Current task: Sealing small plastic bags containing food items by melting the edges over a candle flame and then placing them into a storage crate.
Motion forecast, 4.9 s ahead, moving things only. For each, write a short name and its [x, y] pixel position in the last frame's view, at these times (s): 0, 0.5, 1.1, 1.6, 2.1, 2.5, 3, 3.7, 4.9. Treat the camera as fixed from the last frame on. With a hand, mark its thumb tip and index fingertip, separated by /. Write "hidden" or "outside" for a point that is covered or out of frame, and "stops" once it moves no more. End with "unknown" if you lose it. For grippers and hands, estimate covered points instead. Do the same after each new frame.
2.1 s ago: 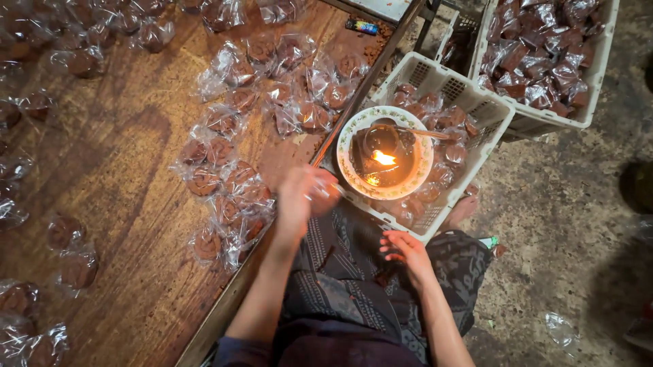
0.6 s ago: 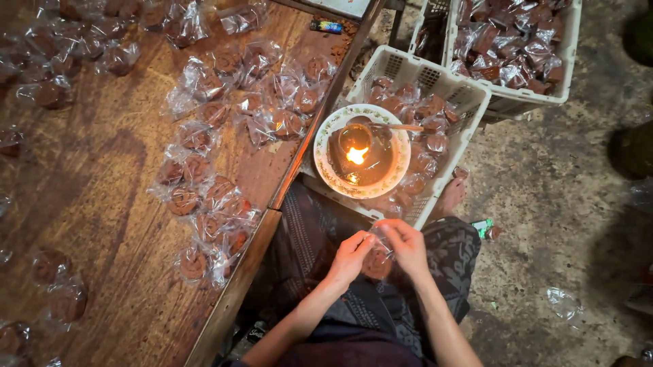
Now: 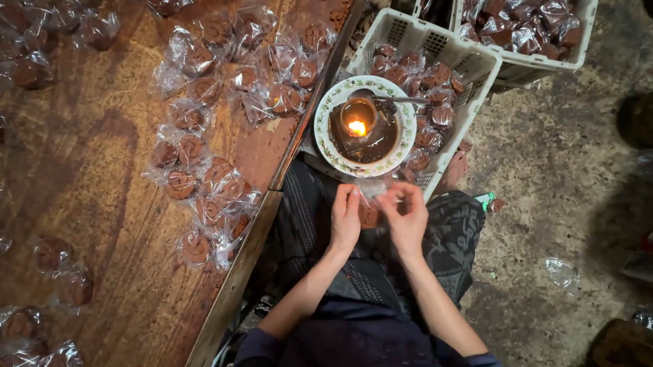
bagged brown disc: [369, 209] [357, 169] [357, 185] [414, 177] hidden hidden hidden hidden hidden
bagged brown disc: [285, 99] [285, 99] [285, 99] [285, 99] [283, 90] [268, 120] [364, 206] [380, 234] [363, 163]
left hand: [355, 192]/[361, 198] [357, 169]/[350, 153] [346, 180]/[357, 181] [332, 141]/[334, 140] [291, 104]/[274, 78] [270, 119]/[268, 116] [382, 216]/[370, 190] [384, 224]/[384, 218] [370, 170]/[361, 170]
right hand: [374, 197]/[391, 185] [353, 154]/[357, 164] [354, 174]/[366, 185] [429, 169]/[441, 159] [393, 224]/[385, 215] [387, 216]/[383, 219] [390, 192]/[389, 210] [399, 191]/[399, 187] [366, 144]/[370, 148]

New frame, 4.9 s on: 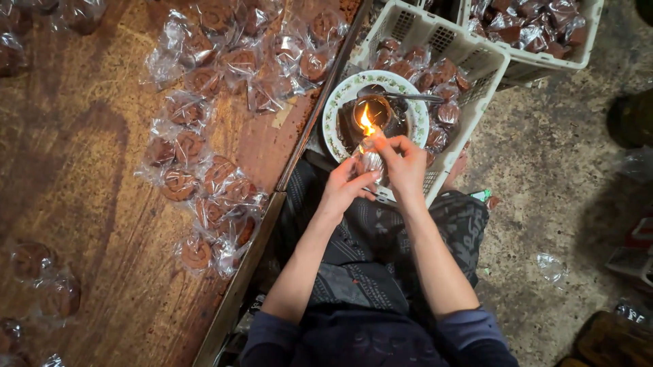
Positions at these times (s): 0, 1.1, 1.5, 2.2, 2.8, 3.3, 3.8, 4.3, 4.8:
bagged brown disc: [264, 96] [262, 79] [278, 107] [277, 128] [344, 175] [371, 190] [360, 188] [368, 155] [376, 167]
left hand: [380, 171]/[370, 171] [265, 90]/[251, 70] [245, 90]/[250, 88] [293, 130]/[281, 124] [348, 171]/[337, 156] [392, 198]/[375, 176] [354, 173]/[360, 174] [378, 170]/[368, 146] [359, 167]/[374, 178]
right hand: [374, 143]/[378, 147] [411, 195]/[412, 188] [408, 197]/[409, 190] [410, 200]/[411, 194] [362, 184]/[360, 178] [396, 167]/[395, 143] [356, 193]/[353, 188] [371, 136]/[375, 147] [377, 142]/[387, 162]

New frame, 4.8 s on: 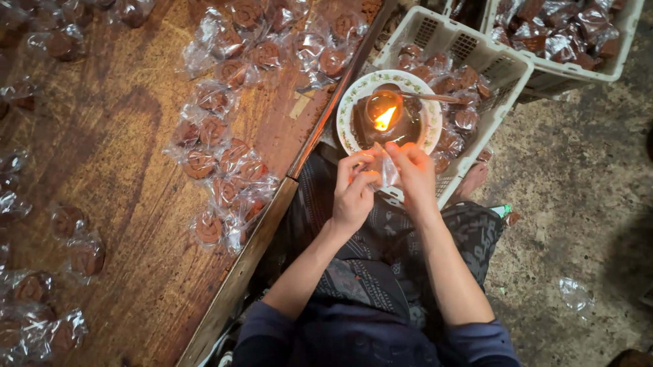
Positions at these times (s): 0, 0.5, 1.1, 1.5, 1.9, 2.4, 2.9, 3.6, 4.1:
bagged brown disc: [384, 171] [439, 157] hidden hidden hidden hidden hidden hidden hidden
bagged brown disc: [211, 97] [211, 97] [212, 86] [353, 186] [369, 200] [377, 189] [378, 167] [382, 179] [402, 200]
left hand: [366, 170]/[380, 181] [312, 168]/[302, 142] [219, 87]/[219, 77] [351, 174]/[357, 180] [366, 181]/[369, 181] [367, 169]/[372, 178] [384, 170]/[370, 148] [370, 178]/[382, 184] [393, 221]/[395, 203]
right hand: [387, 147]/[395, 168] [443, 161]/[460, 143] [389, 227]/[384, 221] [356, 213]/[363, 173] [377, 193]/[375, 197] [384, 190]/[403, 177] [380, 162]/[380, 164] [382, 161]/[398, 162] [399, 182]/[406, 165]

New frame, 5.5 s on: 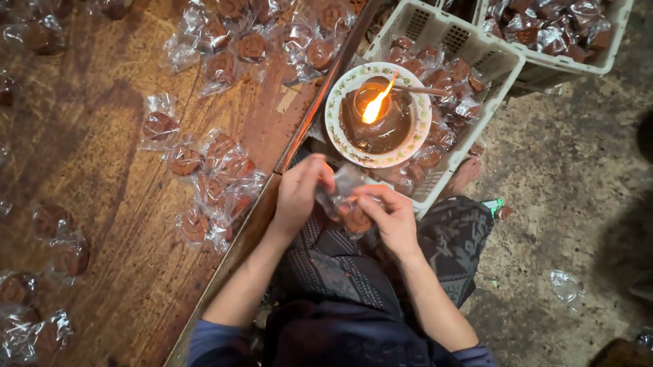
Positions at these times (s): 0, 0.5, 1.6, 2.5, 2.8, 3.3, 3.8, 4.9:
bagged brown disc: [354, 212] [369, 189] [366, 169] [368, 207] [529, 56] hidden hidden hidden
bagged brown disc: [220, 69] [220, 69] [220, 69] [220, 69] [220, 69] [254, 95] [387, 193] [375, 163]
left hand: [320, 165]/[330, 193] [358, 158]/[361, 180] [355, 165]/[370, 175] [362, 213]/[373, 192] [274, 95]/[259, 64] [252, 92]/[253, 91] [386, 182]/[390, 184] [371, 179]/[365, 159]
right hand: [359, 202]/[357, 191] [379, 175]/[396, 164] [367, 154]/[383, 174] [386, 193]/[377, 194] [554, 138]/[575, 111] [408, 206]/[404, 193] [388, 182]/[390, 173] [371, 154]/[375, 162]

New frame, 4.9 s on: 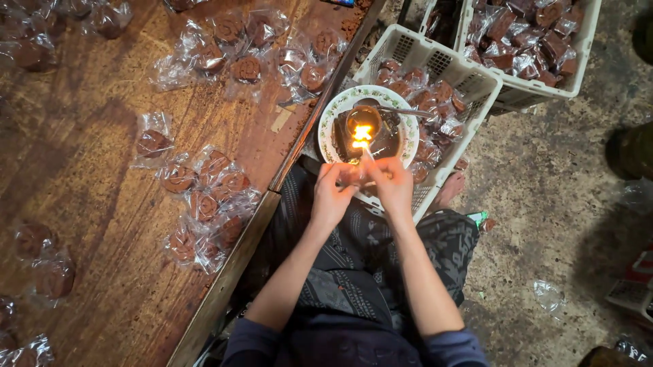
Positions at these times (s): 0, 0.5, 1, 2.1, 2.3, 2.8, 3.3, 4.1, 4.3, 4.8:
bagged brown disc: [363, 175] [394, 204] hidden hidden hidden hidden hidden hidden hidden hidden
bagged brown disc: [246, 69] [246, 69] [246, 69] [362, 213] [364, 203] [363, 175] [365, 196] hidden hidden hidden
bagged brown disc: [313, 76] [313, 76] [313, 76] [313, 76] [313, 76] [313, 76] [313, 76] [319, 69] [309, 64] [360, 192]
left hand: [359, 190]/[354, 171] [372, 210]/[375, 166] [239, 82]/[221, 70] [354, 185]/[361, 198] [363, 182]/[363, 198] [373, 192]/[363, 172] [356, 189]/[365, 202] [321, 85]/[318, 55] [316, 75]/[309, 60] [365, 181]/[364, 183]
right hand: [360, 166]/[363, 174] [392, 193]/[403, 187] [397, 215]/[393, 205] [374, 203]/[386, 204] [351, 210]/[354, 198] [363, 163]/[363, 168] [361, 177]/[372, 187] [385, 241]/[381, 238] [386, 234]/[381, 233] [353, 202]/[359, 186]

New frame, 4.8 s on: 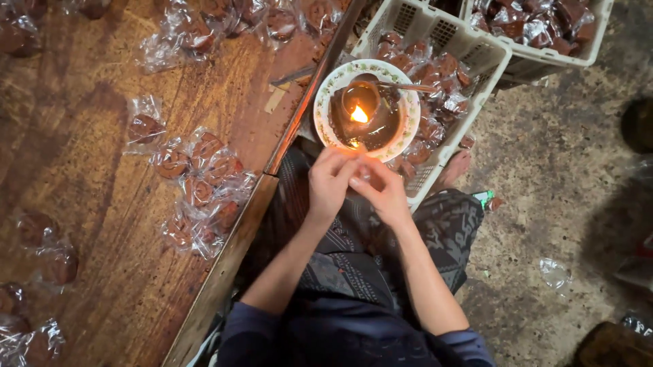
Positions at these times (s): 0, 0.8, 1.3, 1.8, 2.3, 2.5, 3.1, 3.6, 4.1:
bagged brown disc: [356, 173] [358, 185] [358, 158] [365, 178] hidden hidden hidden hidden hidden
bagged brown disc: [144, 128] [144, 128] [144, 128] [144, 128] [126, 123] [139, 121] [345, 186] [352, 159] [350, 151]
left hand: [360, 161]/[359, 164] [361, 159]/[364, 150] [368, 175]/[359, 156] [351, 175]/[367, 182] [159, 123]/[139, 106] [153, 128]/[141, 115] [334, 155]/[343, 168] [355, 144]/[338, 122] [363, 169]/[354, 150]
right hand: [349, 184]/[355, 167] [353, 176]/[356, 180] [358, 142]/[367, 160] [397, 141]/[379, 146] [426, 161]/[447, 138] [417, 166]/[425, 147] [355, 170]/[359, 172] [358, 153]/[359, 169] [359, 144]/[365, 151]

